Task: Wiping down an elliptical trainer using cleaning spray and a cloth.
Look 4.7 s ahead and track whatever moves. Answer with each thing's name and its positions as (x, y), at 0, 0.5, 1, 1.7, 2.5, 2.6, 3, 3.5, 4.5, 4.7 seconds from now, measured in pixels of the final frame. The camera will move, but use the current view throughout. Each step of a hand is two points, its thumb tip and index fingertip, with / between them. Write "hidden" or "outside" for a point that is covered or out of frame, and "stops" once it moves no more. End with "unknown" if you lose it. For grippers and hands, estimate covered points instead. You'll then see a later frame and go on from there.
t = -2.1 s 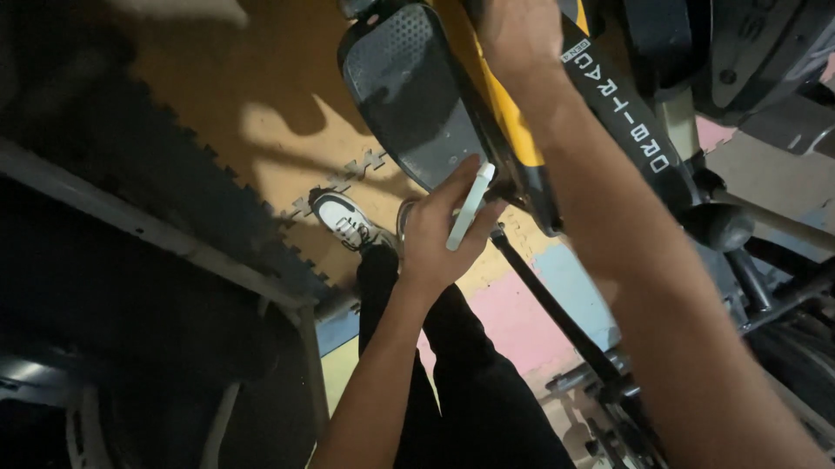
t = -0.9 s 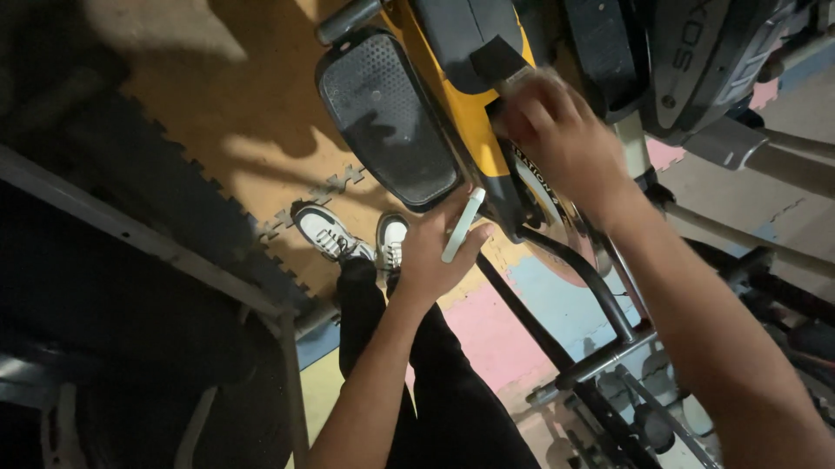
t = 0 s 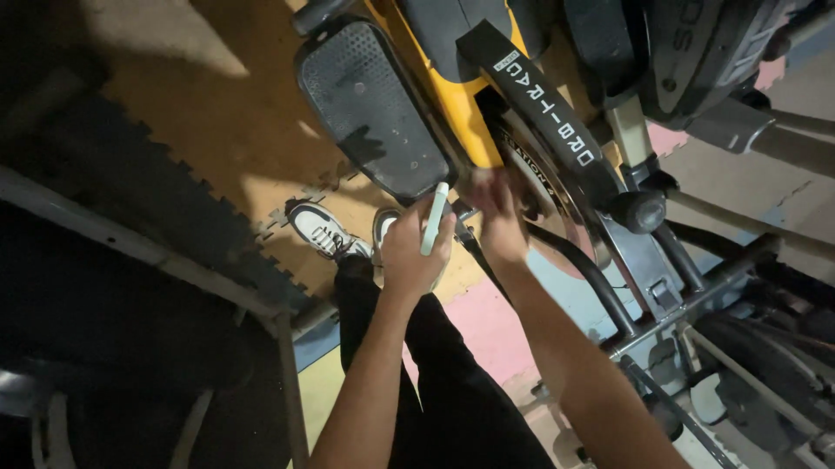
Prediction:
spray bottle with pale mint trigger head: (433, 223) (407, 246) (422, 259) (504, 280) (508, 275) (500, 278) (497, 286) (505, 314) (461, 327) (448, 337)
red and beige cleaning cloth: (489, 190) (433, 94) (498, 204) (623, 175) (555, 123) (540, 111) (568, 160) (641, 267) (502, 264) (485, 249)
left hand: (453, 215)/(443, 194) (427, 238)/(415, 217) (442, 254)/(434, 236) (532, 282)/(521, 254) (532, 277)/(523, 247) (528, 275)/(519, 247) (526, 285)/(514, 261) (532, 316)/(521, 285) (472, 323)/(464, 310) (455, 334)/(448, 325)
right hand: (486, 210)/(481, 178) (443, 122)/(438, 88) (492, 213)/(503, 187) (622, 176)/(640, 171) (556, 144)/(591, 101) (531, 123)/(570, 84) (553, 205)/(570, 143) (618, 269)/(661, 252) (503, 285)/(512, 261) (482, 263)/(495, 244)

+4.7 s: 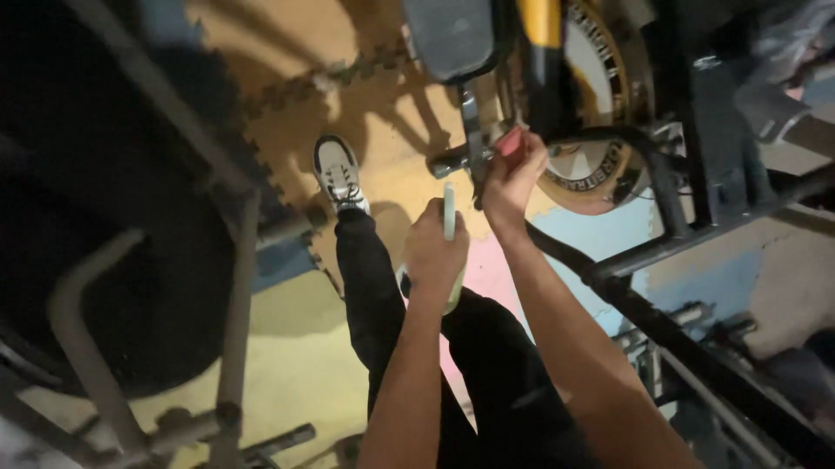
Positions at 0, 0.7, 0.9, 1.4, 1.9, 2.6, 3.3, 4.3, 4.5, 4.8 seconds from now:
spray bottle with pale mint trigger head: (450, 221) (462, 244) (456, 239) (447, 216) (440, 214) (437, 221) (457, 282) (466, 402) outside outside
red and beige cleaning cloth: (510, 141) (531, 148) (524, 136) (464, 106) (463, 105) (480, 158) (515, 205) (546, 249) (526, 309) (668, 464)
left hand: (460, 216)/(452, 209) (470, 238)/(462, 224) (468, 231)/(458, 218) (457, 212)/(444, 192) (444, 206)/(432, 186) (439, 215)/(428, 193) (462, 275)/(456, 248) (476, 397)/(468, 364) (501, 464)/(497, 435) outside
right hand: (501, 160)/(525, 133) (519, 148)/(543, 138) (515, 136)/(541, 124) (459, 123)/(477, 99) (465, 117)/(485, 95) (474, 188)/(475, 161) (502, 229)/(504, 214) (545, 276)/(541, 257) (537, 321)/(526, 303) outside

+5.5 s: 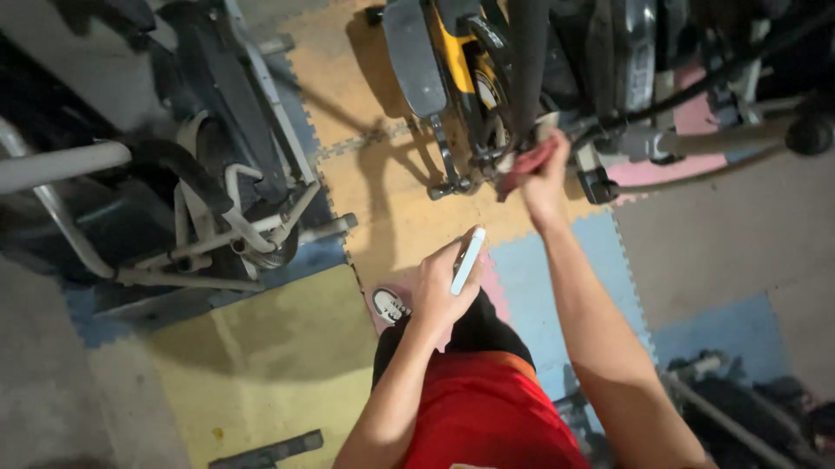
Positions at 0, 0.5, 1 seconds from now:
spray bottle with pale mint trigger head: (467, 263) (505, 224) (523, 190)
red and beige cleaning cloth: (527, 158) (513, 156) (535, 66)
left hand: (479, 255)/(479, 231) (521, 215)/(509, 189) (546, 174)/(529, 149)
right hand: (517, 179)/(547, 130) (499, 165)/(510, 146) (510, 91)/(531, 19)

